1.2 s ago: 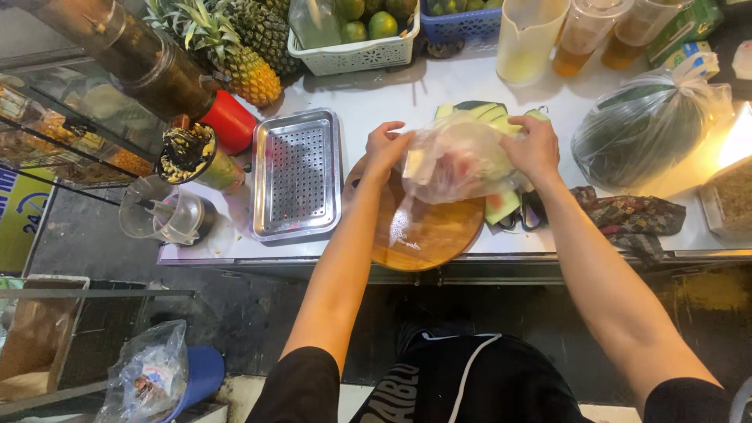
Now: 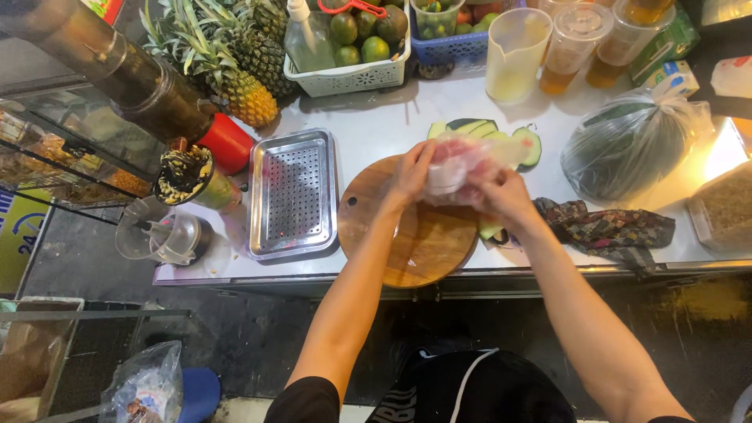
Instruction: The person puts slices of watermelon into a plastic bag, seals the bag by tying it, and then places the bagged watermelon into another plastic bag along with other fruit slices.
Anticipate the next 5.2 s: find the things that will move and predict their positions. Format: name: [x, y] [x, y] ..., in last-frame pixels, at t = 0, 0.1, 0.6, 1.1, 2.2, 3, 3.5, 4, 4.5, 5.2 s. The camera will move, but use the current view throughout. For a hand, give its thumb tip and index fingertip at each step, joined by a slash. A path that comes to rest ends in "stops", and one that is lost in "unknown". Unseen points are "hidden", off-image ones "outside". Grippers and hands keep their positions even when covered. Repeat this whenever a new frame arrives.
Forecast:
clear plastic bag of watermelon slices: [465, 168] [473, 162] [483, 162] [496, 174] [510, 150] [494, 207] [463, 210] [451, 214] [454, 205] [481, 210]
left hand: [431, 146]/[435, 143] [438, 139]/[442, 134] [450, 187]/[437, 144] [461, 158]/[461, 147] [486, 65]/[461, 72] [503, 57]/[526, 73] [474, 192]/[467, 179] [460, 181]/[450, 180] [439, 150]/[440, 163] [496, 165]/[493, 156]
right hand: [472, 176]/[479, 159] [488, 167]/[481, 159] [517, 161]/[487, 158] [562, 163]/[517, 164] [606, 139]/[597, 125] [496, 122]/[508, 130] [483, 153]/[484, 155] [466, 166]/[460, 145] [509, 193]/[503, 188] [509, 173]/[511, 154]

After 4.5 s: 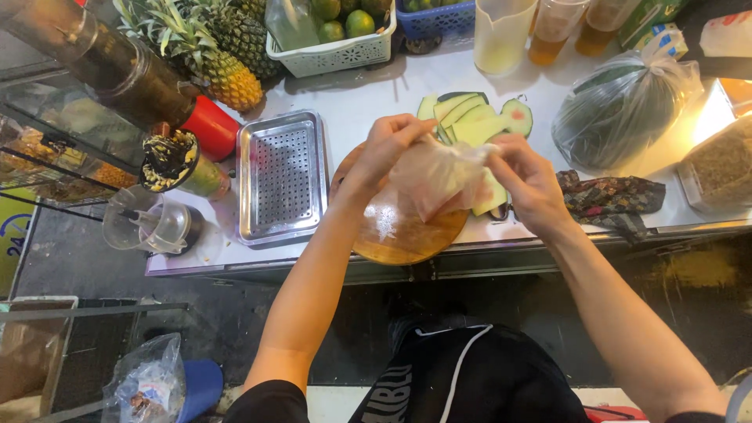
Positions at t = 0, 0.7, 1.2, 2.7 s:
clear plastic bag of watermelon slices: [442, 180] [468, 182] [484, 163] [501, 83]
dark patterned cloth: [611, 199] [611, 199] [611, 199] [428, 149]
left hand: [425, 125]/[427, 139] [481, 135]/[478, 126] [488, 135]/[485, 108] [353, 233]/[331, 218]
right hand: [495, 165]/[490, 159] [494, 142]/[495, 123] [499, 121]/[490, 124] [491, 161]/[502, 144]

